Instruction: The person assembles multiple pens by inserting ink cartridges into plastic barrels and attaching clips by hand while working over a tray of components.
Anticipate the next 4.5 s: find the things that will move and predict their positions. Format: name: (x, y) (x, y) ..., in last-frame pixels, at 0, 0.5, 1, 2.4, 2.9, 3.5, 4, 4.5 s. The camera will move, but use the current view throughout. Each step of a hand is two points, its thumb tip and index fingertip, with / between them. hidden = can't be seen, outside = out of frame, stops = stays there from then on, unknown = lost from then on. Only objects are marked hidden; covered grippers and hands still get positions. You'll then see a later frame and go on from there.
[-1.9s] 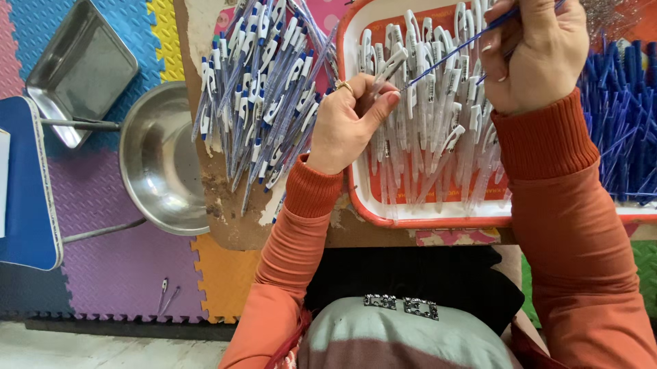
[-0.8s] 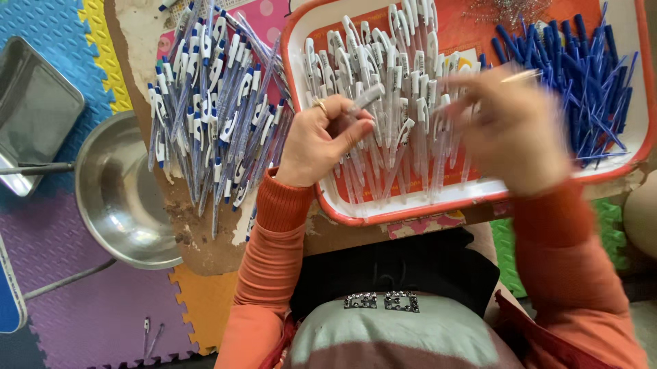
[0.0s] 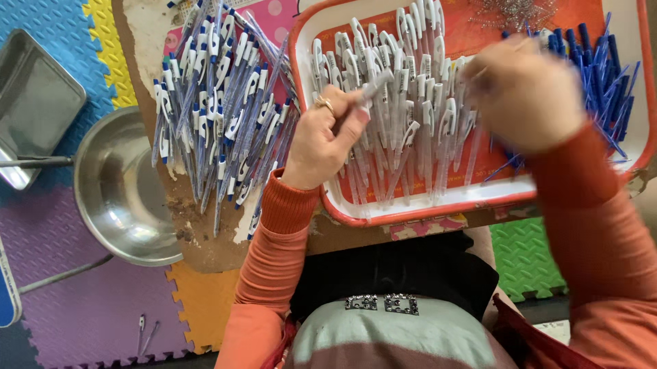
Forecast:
clear pen barrel with white clip: (370, 90) (368, 84) (380, 118) hidden hidden hidden hidden hidden
thin blue stick: (424, 109) (436, 68) (447, 25) (368, 49) (361, 58) (345, 74) (354, 70) (343, 69)
clear pen barrel with white clip: hidden hidden hidden (324, 72) (331, 63) (338, 67) (345, 62) (327, 60)
blue ink cartridge: hidden hidden hidden (336, 68) (335, 49) (341, 54) (349, 49) (329, 46)
left hand: (368, 116)/(374, 104) (367, 119)/(363, 86) (342, 99)/(340, 80) (313, 83)/(286, 64) (333, 93)/(329, 65) (336, 93)/(340, 72) (340, 93)/(338, 63) (326, 87)/(323, 62)
right hand: (477, 73)/(482, 75) outside/(561, 13) (419, 26)/(426, 15) (374, 57)/(372, 56) (370, 62)/(364, 61) (356, 75)/(348, 71) (359, 74)/(353, 71) (358, 69)/(350, 66)

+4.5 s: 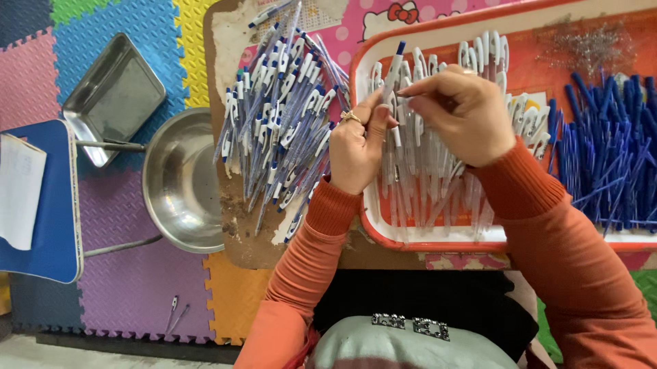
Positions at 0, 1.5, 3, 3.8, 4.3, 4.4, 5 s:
thin blue stick: (402, 95) (432, 114) (501, 73) (588, 35) outside outside hidden
clear pen barrel with white clip: (388, 86) (376, 103) (371, 99) (385, 107) (430, 113) (443, 118) hidden
blue ink cartridge: (392, 74) (393, 98) (494, 79) (553, 69) hidden hidden hidden
left hand: (384, 112)/(384, 87) (364, 110)/(355, 103) (343, 111)/(339, 102) (364, 116)/(361, 110) (428, 146)/(443, 135) (439, 158)/(457, 148) (370, 113)/(375, 102)
right hand: (417, 97)/(410, 93) (434, 90)/(421, 96) (528, 24)/(501, 53) (565, 20)/(545, 32) outside outside (497, 54)/(486, 53)

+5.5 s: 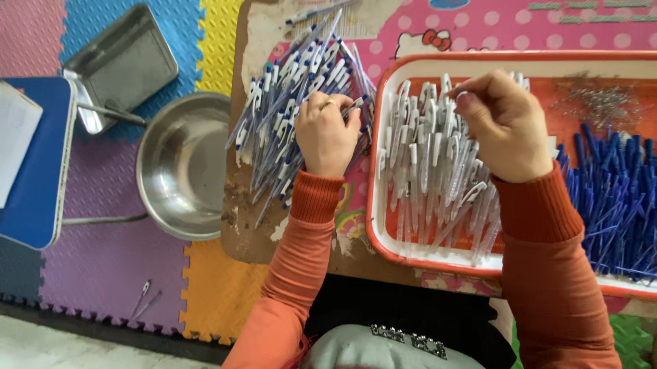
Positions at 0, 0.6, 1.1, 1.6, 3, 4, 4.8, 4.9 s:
thin blue stick: hidden (409, 127) hidden hidden (547, 113) (483, 112) (543, 91) (546, 89)
clear pen barrel with white clip: (349, 110) (397, 127) (398, 128) (400, 135) (435, 125) (397, 122) (373, 97) (373, 97)
blue ink cartridge: (355, 106) (399, 117) (401, 116) (404, 124) (516, 89) (417, 122) (460, 90) (474, 88)
left hand: (354, 110)/(348, 106) (392, 106)/(404, 101) (392, 108)/(403, 100) (398, 113)/(409, 107) (426, 136)/(436, 117) (397, 127)/(382, 107) (351, 106)/(340, 93) (348, 106)/(337, 93)
right hand: (465, 97)/(457, 98) (419, 131)/(419, 124) (414, 133)/(415, 126) (414, 134)/(415, 128) (583, 59)/(566, 66) (446, 121)/(436, 117) (506, 77)/(507, 88) (509, 76)/(512, 88)

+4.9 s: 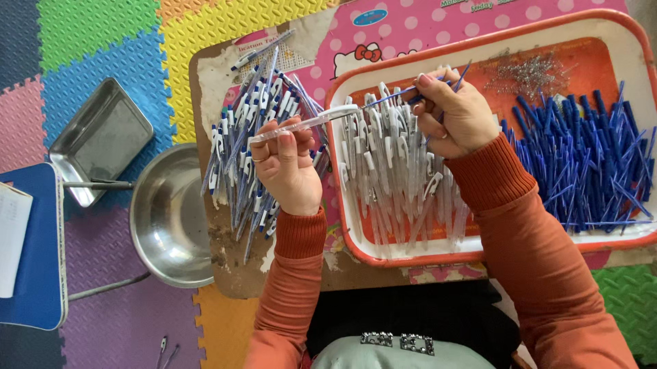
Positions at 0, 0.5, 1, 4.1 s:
thin blue stick: (459, 81) (453, 84) (531, 78) hidden
clear pen barrel with white clip: (306, 124) (337, 138) hidden hidden
blue ink cartridge: (398, 94) (394, 105) (491, 88) hidden
left hand: (285, 138)/(273, 128) (347, 143)/(342, 132) (345, 142)/(342, 146) (208, 241)/(213, 238)
right hand: (425, 77)/(430, 87) (417, 84)/(426, 92) (485, 77)/(501, 80) unknown

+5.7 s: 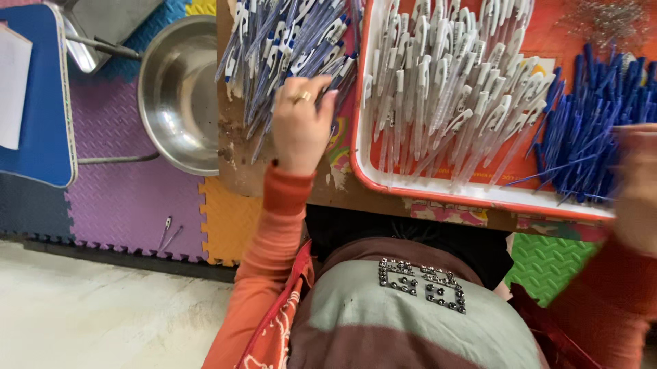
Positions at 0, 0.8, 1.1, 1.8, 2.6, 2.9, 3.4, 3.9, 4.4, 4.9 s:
thin blue stick: hidden (439, 113) (437, 127) (465, 126) (497, 125) (521, 123) (504, 136) (566, 130) (576, 137) outside
clear pen barrel with white clip: hidden (416, 107) (420, 120) (426, 124) (437, 129) (446, 138) (435, 132) (400, 141) (430, 133) (416, 134)
blue ink cartridge: hidden (423, 95) (428, 108) (433, 113) (449, 122) (476, 124) (463, 129) (488, 122) (497, 131) hidden
left hand: (331, 94)/(326, 84) (407, 105)/(418, 87) (414, 115)/(425, 102) (417, 125)/(426, 109) (426, 139)/(438, 117) (429, 146)/(445, 128) (419, 138)/(433, 125) (387, 148)/(401, 133) (441, 147)/(425, 152) (427, 150)/(422, 151)

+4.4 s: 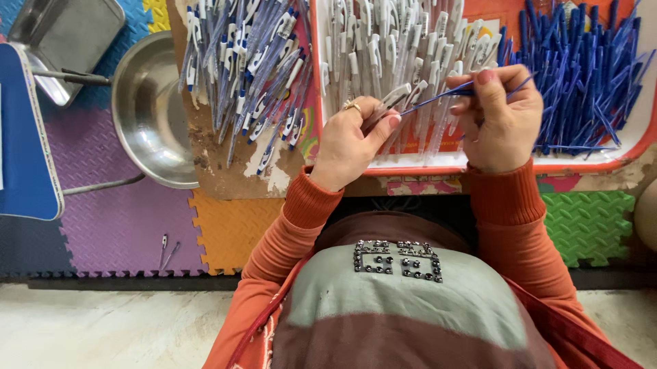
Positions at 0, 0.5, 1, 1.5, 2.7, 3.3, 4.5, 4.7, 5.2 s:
thin blue stick: (518, 87) (642, 81) (438, 123) (432, 115) hidden hidden hidden hidden hidden
clear pen barrel with white clip: (384, 107) (372, 110) (394, 115) (401, 102) hidden hidden hidden hidden hidden
left hand: (395, 118)/(383, 127) (384, 124)/(382, 126) (403, 129)/(397, 133) (406, 116)/(401, 121) (386, 71)/(366, 23) (391, 75)/(368, 23) (412, 85)/(406, 36) (419, 87)/(405, 31) (381, 78)/(360, 27)
right hand: (487, 69)/(490, 83) (598, 73)/(608, 61) (422, 125)/(423, 119) (428, 114)/(427, 110) (409, 98)/(415, 53) (405, 98)/(407, 51) (473, 101)/(472, 76) (468, 103)/(468, 76) (440, 113)/(440, 83)

